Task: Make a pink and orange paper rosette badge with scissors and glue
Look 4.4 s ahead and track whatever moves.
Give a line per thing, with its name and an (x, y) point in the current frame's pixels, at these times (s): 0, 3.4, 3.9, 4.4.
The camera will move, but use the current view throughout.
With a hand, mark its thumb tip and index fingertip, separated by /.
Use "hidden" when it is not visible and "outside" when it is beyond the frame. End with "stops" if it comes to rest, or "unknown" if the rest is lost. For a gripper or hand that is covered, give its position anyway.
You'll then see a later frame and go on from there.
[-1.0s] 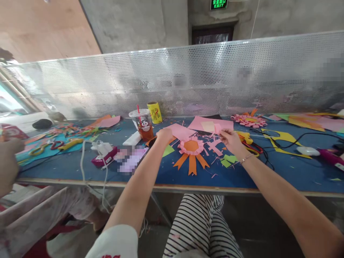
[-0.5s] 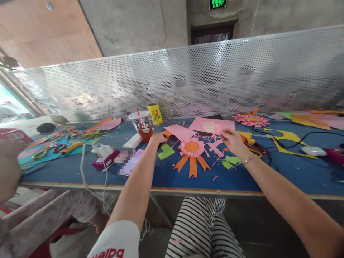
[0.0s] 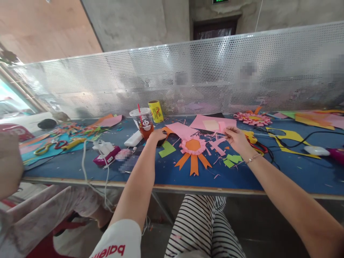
small pink paper strip: (222, 128) (219, 131) (219, 132) (217, 134)
right hand: (225, 131)/(228, 129) (221, 135)/(223, 133) stops

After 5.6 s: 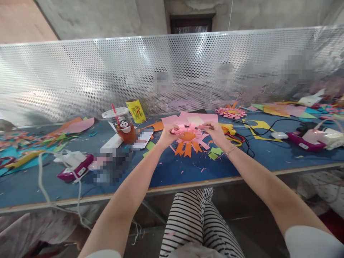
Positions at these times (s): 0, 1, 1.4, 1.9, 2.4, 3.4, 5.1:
pink and orange paper rosette: (187, 136) (189, 140) (189, 141) (189, 141) (188, 140) (189, 126) (188, 132)
right hand: (204, 128)/(203, 126) (202, 134)/(197, 129) (202, 134)/(197, 127) (201, 135)/(198, 124) (200, 135)/(197, 126) (199, 142)/(192, 141) (205, 126)/(203, 120)

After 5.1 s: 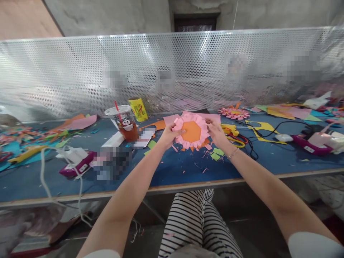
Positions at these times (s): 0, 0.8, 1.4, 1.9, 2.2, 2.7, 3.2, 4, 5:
pink and orange paper rosette: (191, 132) (191, 138) (190, 132) (186, 128) (185, 126) (186, 130) (189, 131) (192, 132) (193, 132)
right hand: (208, 126)/(206, 120) (205, 134)/(202, 124) (208, 125)/(205, 125) (199, 141)/(197, 137) (198, 142)/(196, 138) (198, 141)/(196, 136) (202, 137)/(201, 128) (203, 133)/(204, 128) (204, 130)/(205, 126)

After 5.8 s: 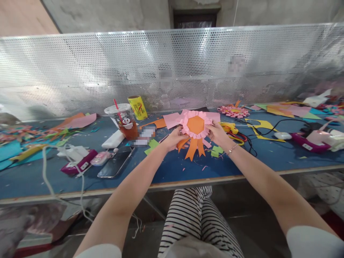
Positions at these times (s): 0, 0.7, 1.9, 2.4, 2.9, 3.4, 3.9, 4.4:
pink and orange paper rosette: (196, 127) (192, 133) (182, 135) stops
cream paper square: (198, 119) (198, 119) (198, 119) (198, 119) (198, 119) (197, 118) (197, 115) (177, 122)
yellow-handled scissors: (235, 139) (235, 139) (235, 139) (235, 139) (235, 139) (234, 132) (231, 126) (212, 124)
yellow glue gun: (229, 128) (229, 128) (224, 127) (227, 126) (239, 123) stops
left hand: (191, 137)/(189, 129) (183, 134)/(186, 133) (180, 136)/(174, 130) (174, 136)/(169, 130) (192, 127)/(194, 125) (194, 124)/(195, 124) (189, 112)/(190, 112) (164, 118)/(164, 118)
right hand: (205, 126)/(207, 123) (201, 133)/(201, 133) (228, 130)/(227, 128) (232, 130)/(235, 126) (239, 127)/(243, 123) (226, 137)/(231, 138) (226, 130)/(229, 132) (204, 125)/(204, 128)

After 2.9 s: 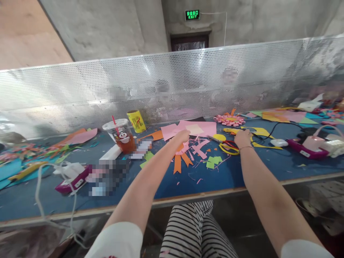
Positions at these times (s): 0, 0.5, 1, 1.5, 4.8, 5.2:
cream paper square: (195, 129) (193, 129) (192, 127) (171, 135) (168, 123) (168, 123)
yellow-handled scissors: (226, 146) (224, 143) (220, 137) (195, 139) hidden (186, 144)
left hand: (188, 138)/(190, 136) (191, 135)/(192, 135) (184, 124)/(185, 124) (159, 132)/(158, 132) (172, 136)/(172, 139) (172, 136)/(172, 138)
right hand: (235, 136)/(239, 132) (222, 146)/(228, 147) (222, 140)/(225, 141) (197, 137)/(199, 139) unknown

